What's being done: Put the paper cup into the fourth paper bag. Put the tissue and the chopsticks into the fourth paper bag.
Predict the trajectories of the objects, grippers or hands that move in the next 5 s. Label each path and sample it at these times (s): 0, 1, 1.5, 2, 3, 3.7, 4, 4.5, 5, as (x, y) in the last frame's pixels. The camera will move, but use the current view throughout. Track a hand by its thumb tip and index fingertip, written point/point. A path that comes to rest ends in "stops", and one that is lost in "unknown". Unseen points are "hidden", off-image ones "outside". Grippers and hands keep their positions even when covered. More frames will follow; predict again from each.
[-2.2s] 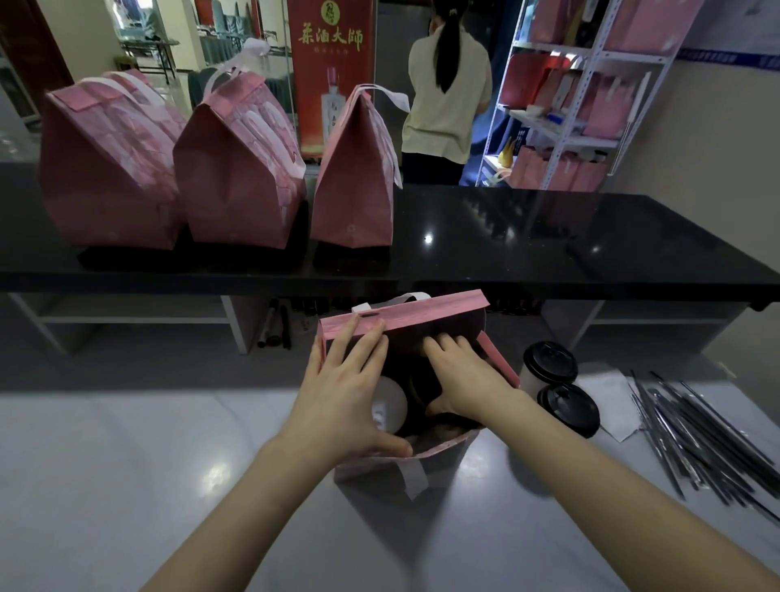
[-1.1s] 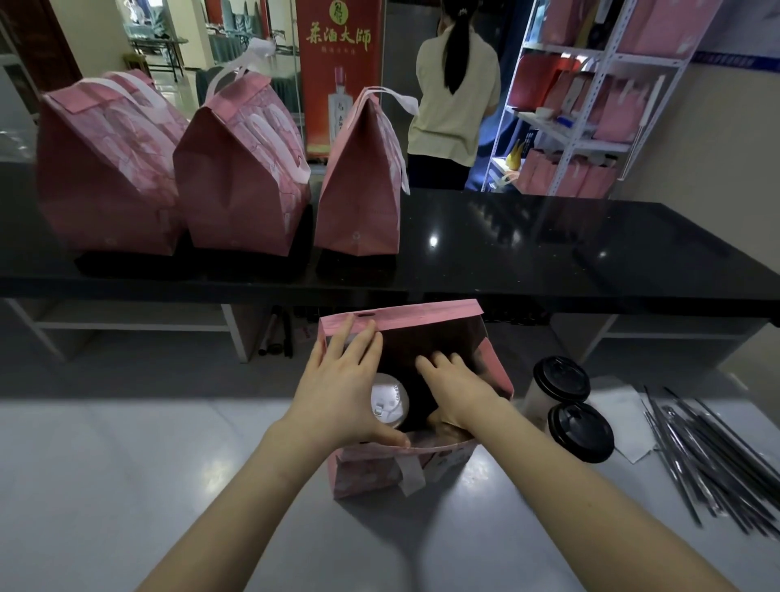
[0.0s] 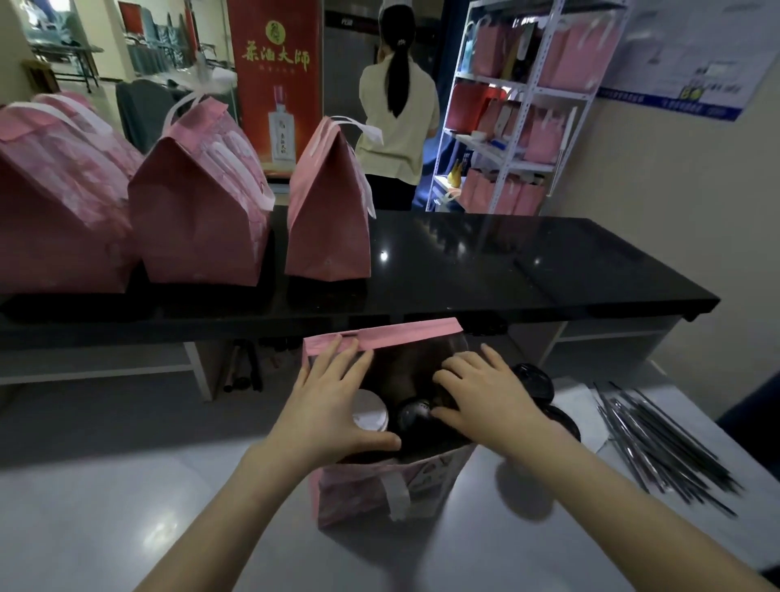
white tissue: (583, 413) (583, 413) (583, 413) (580, 420) (537, 353) (398, 392) (400, 399) stops
left hand: (399, 437)/(370, 339) (616, 399)/(610, 391) (597, 411)/(584, 393) (578, 403)/(565, 396) (538, 346)/(552, 331) (397, 388)/(393, 365) (411, 369)/(405, 360) (643, 392)/(636, 383) (655, 448)/(660, 439)
right hand: (430, 407)/(432, 372) (624, 394)/(617, 390) (620, 419)/(605, 397) (589, 401)/(577, 394) (565, 337)/(565, 328) (421, 383)/(409, 360) (448, 371)/(439, 358) (658, 408)/(656, 404) (672, 471)/(681, 455)

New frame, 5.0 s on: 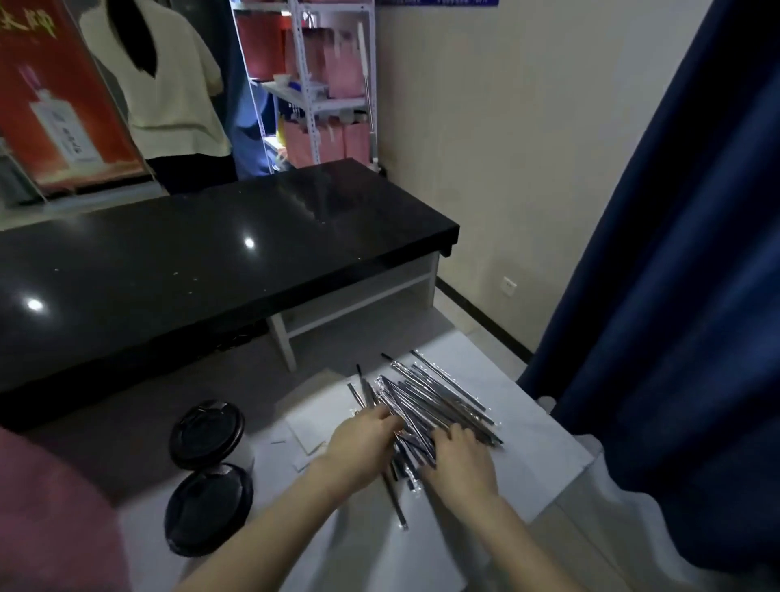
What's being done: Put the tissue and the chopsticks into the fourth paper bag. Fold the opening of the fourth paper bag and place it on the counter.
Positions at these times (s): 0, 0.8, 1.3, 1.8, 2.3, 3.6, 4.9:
pink cat-print bag: (49, 525) (49, 525) (49, 525) (49, 525) (49, 525) outside (20, 549)
wrapped black chopsticks: hidden (446, 418) (332, 406) outside outside hidden hidden
left hand: (390, 442)/(401, 424) (427, 422)/(425, 414) (299, 420)/(304, 405) outside outside outside outside
right hand: (418, 459)/(433, 429) (466, 432)/(463, 427) (369, 410)/(357, 399) outside outside outside outside

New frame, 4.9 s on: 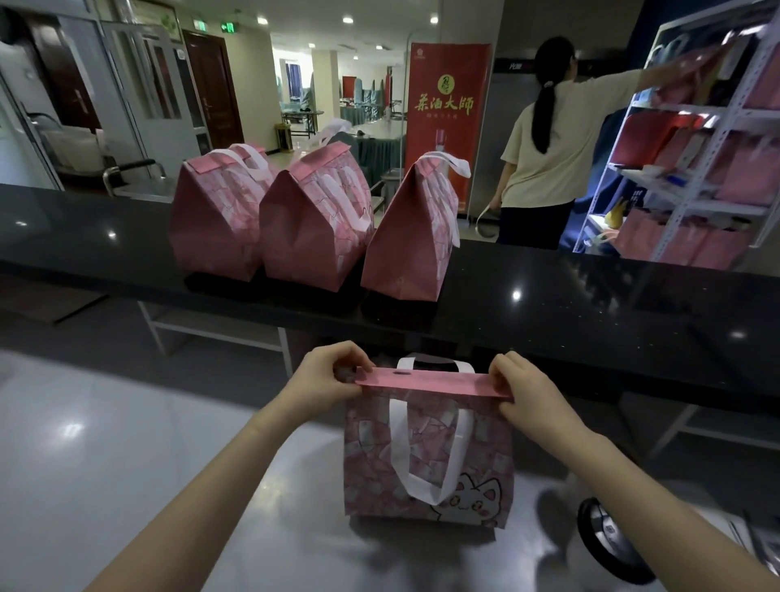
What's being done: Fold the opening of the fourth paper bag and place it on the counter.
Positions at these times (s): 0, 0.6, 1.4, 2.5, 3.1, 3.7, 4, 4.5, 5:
pink cat-print bag: (428, 446) (426, 455) (429, 457) (428, 458) (402, 471) (390, 471) (369, 552) outside outside
left hand: (359, 389)/(369, 374) (374, 399)/(366, 394) (402, 396)/(403, 393) (355, 394)/(362, 387) (359, 489)/(354, 482) outside/(327, 505) outside outside outside
right hand: (504, 402)/(492, 387) (485, 417)/(483, 413) (469, 403)/(460, 398) (502, 410)/(492, 402) (429, 480)/(442, 433) outside/(424, 523) outside outside outside

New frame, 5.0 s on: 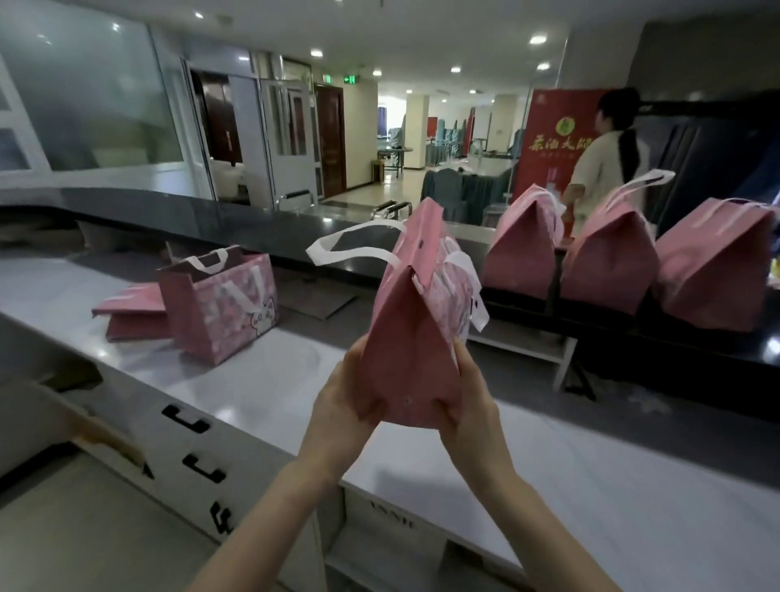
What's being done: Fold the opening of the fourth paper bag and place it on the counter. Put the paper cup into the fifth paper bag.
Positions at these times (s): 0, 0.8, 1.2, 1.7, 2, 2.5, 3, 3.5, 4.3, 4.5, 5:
pink cat-print bag: (418, 323) (425, 240) (436, 235) (446, 231) stops
pink cat-print bag: (222, 305) (222, 305) (222, 305) (222, 305) (222, 305) (222, 305) (229, 306) (262, 313) (631, 478) (714, 491) (765, 456)
left hand: (385, 399)/(375, 338) (405, 274)/(399, 235) (412, 268)/(411, 229) (418, 265)/(419, 232) (375, 275)/(377, 271) (227, 298)/(221, 302) (213, 285)/(203, 278) (222, 285)/(221, 285) (589, 423)/(583, 417) (679, 434)/(671, 428) (759, 421)/(754, 412)
right hand: (446, 407)/(452, 332) (431, 284)/(443, 234) (436, 265)/(450, 232) (450, 269)/(462, 235) (412, 271)/(411, 254) (292, 291)/(283, 288) (241, 280)/(225, 260) (270, 283)/(266, 282) (691, 491)/(680, 477) outside outside

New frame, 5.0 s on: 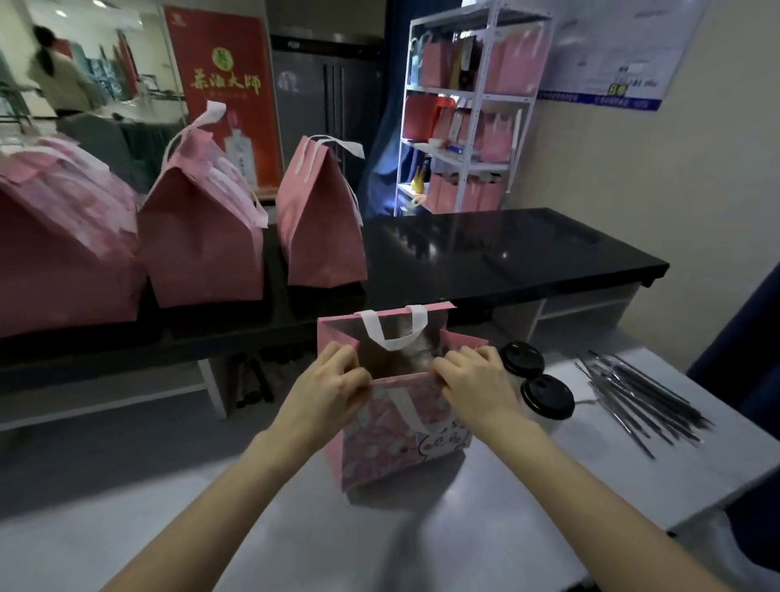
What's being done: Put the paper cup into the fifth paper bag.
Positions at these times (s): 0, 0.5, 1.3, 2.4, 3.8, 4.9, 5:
pink cat-print bag: (397, 403) (463, 401) (466, 401) (509, 421) (494, 419) (463, 410) (466, 411)
paper cup with black lid: (545, 404) (545, 404) (528, 407) (472, 398) (409, 444) (397, 449) (404, 449)
left hand: (369, 397)/(362, 391) (426, 386)/(410, 385) (406, 372)/(394, 336) (498, 444)/(435, 352) (459, 464)/(415, 357) (422, 438)/(394, 348) (419, 434)/(400, 345)
right hand: (454, 390)/(443, 385) (478, 378)/(472, 371) (536, 396)/(526, 362) (508, 425)/(472, 366) (437, 458)/(401, 407) (419, 447)/(382, 415) (429, 451)/(388, 426)

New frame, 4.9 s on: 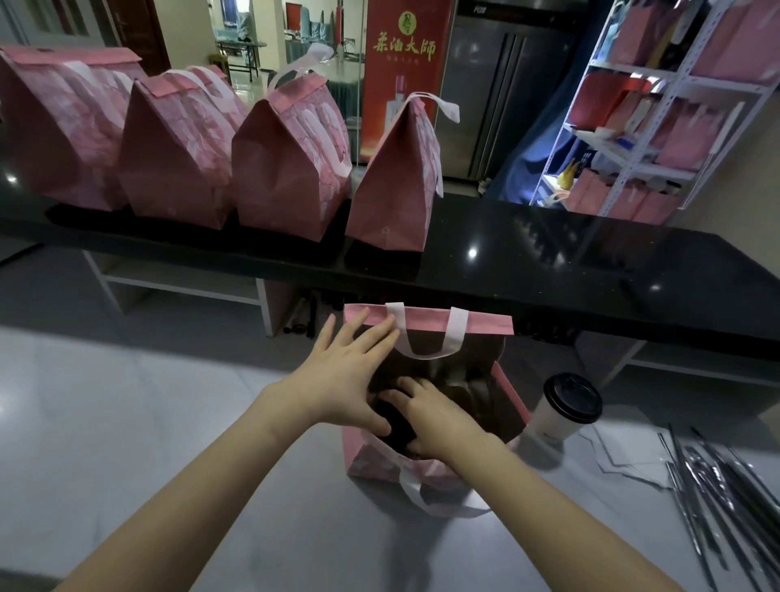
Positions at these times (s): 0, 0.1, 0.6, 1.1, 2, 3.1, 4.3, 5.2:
pink cat-print bag: (429, 409) (431, 411) (451, 430) (455, 421) (465, 426) (461, 449) (455, 424) (463, 420)
paper cup with black lid: (392, 427) (398, 431) (405, 450) (405, 444) (420, 437) stops
paper cup with black lid: (565, 408) (565, 408) (565, 408) (565, 408) (564, 410) (483, 425) (465, 422) (465, 426)
left hand: (391, 420)/(401, 323) (389, 415)/(408, 323) (382, 451)/(436, 345) (404, 440)/(446, 352) (456, 482)/(466, 370) (459, 512)/(462, 369) (428, 475)/(428, 351) (438, 471)/(440, 350)
right hand: (403, 432)/(380, 386) (410, 441)/(379, 398) (420, 469)/(391, 414) (415, 454)/(405, 410) (551, 424)/(558, 381) (479, 449)/(455, 374) (470, 452)/(452, 389) (473, 446)/(460, 390)

